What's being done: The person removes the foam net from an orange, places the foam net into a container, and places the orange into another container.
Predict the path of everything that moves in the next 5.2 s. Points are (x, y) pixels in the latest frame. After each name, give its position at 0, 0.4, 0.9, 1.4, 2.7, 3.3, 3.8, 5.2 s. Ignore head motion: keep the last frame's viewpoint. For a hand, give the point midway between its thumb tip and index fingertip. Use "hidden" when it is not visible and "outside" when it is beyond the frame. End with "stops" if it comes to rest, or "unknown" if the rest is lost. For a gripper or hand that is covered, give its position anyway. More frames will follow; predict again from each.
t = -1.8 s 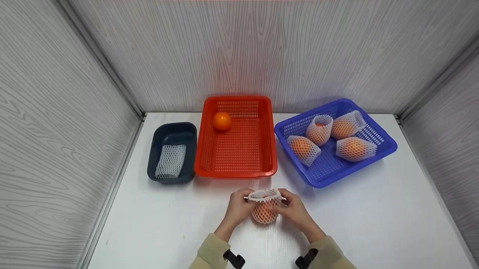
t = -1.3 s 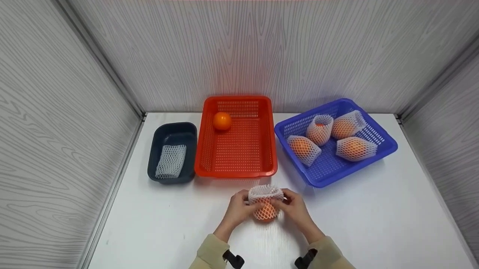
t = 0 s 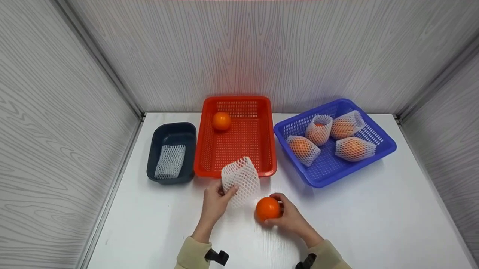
orange: (267, 209) (267, 210) (267, 210) (267, 210) (266, 209) (266, 200) (265, 178) (245, 135)
white foam net: (241, 181) (202, 166) (171, 155) (178, 156) (176, 159) (176, 158) (173, 161) (173, 161)
left hand: (233, 179) (191, 162) (160, 149) (166, 149) (176, 160) (178, 153) (194, 159) (195, 159)
right hand: (264, 204) (264, 204) (264, 205) (263, 205) (263, 204) (264, 195) (263, 173) (240, 130)

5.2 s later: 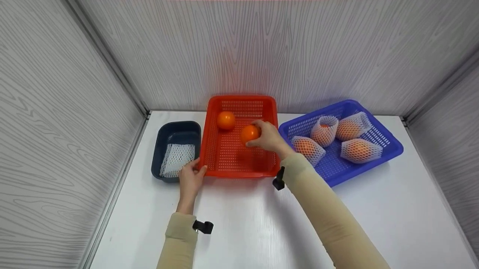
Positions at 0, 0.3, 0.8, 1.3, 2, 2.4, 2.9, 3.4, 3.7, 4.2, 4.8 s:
orange: (250, 134) (253, 141) (254, 156) (251, 159) (226, 163) (221, 162) (236, 158) (235, 163) stops
left hand: (199, 158) (199, 158) (200, 158) (200, 159) (199, 158) (199, 158) (199, 158) (201, 158) (205, 158) (231, 163) (265, 176)
right hand: (245, 130) (247, 137) (247, 151) (248, 151) (225, 157) (223, 159) (236, 150) (269, 134) (289, 130) (301, 134) (299, 140)

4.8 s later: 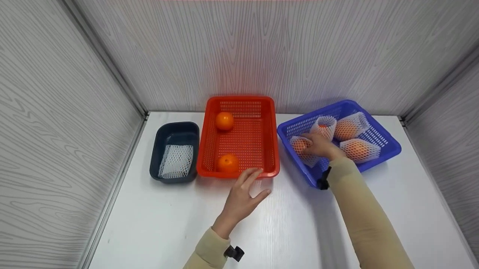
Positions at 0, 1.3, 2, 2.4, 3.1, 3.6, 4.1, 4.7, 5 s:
orange: (303, 149) (311, 154) (306, 150) (302, 172) (275, 208) (271, 211) (271, 213) stops
white foam net: (305, 151) (311, 155) (306, 149) (302, 172) (275, 208) (271, 212) stops
left hand: (263, 176) (272, 184) (271, 188) (267, 193) (268, 195) (266, 201) (268, 202) (267, 198) (267, 197)
right hand: (297, 140) (301, 145) (302, 143) (300, 166) (276, 201) (271, 204) stops

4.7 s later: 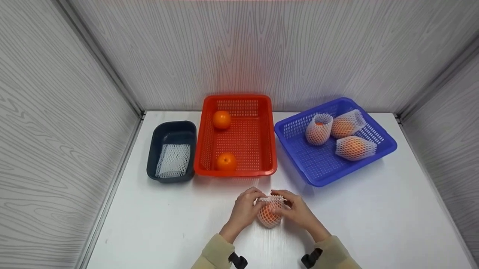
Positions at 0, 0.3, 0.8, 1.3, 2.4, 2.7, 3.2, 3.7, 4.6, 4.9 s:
white foam net: (271, 211) (270, 212) (269, 212) (271, 212) (268, 208) (268, 210) (267, 209) (267, 207) (266, 202) (263, 199)

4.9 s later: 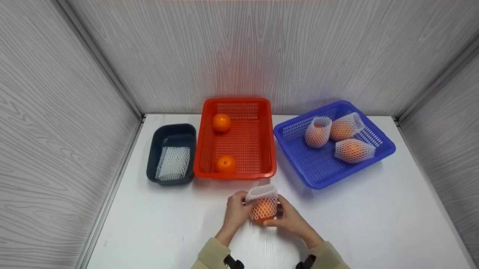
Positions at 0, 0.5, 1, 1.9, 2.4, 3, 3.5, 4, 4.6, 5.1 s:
orange: (264, 211) (268, 211) (269, 213) (269, 213) (269, 213) (269, 212) (269, 212) (269, 212) (270, 205) (268, 194)
white foam net: (263, 202) (263, 200) (254, 191) (186, 159) (165, 155) (175, 156) stops
left hand: (255, 195) (254, 194) (246, 186) (181, 157) (156, 152) (162, 148) (179, 155) (183, 159) (183, 152) (194, 156)
right hand: (264, 203) (264, 203) (264, 207) (263, 208) (264, 208) (264, 207) (264, 207) (264, 207) (265, 200) (264, 189)

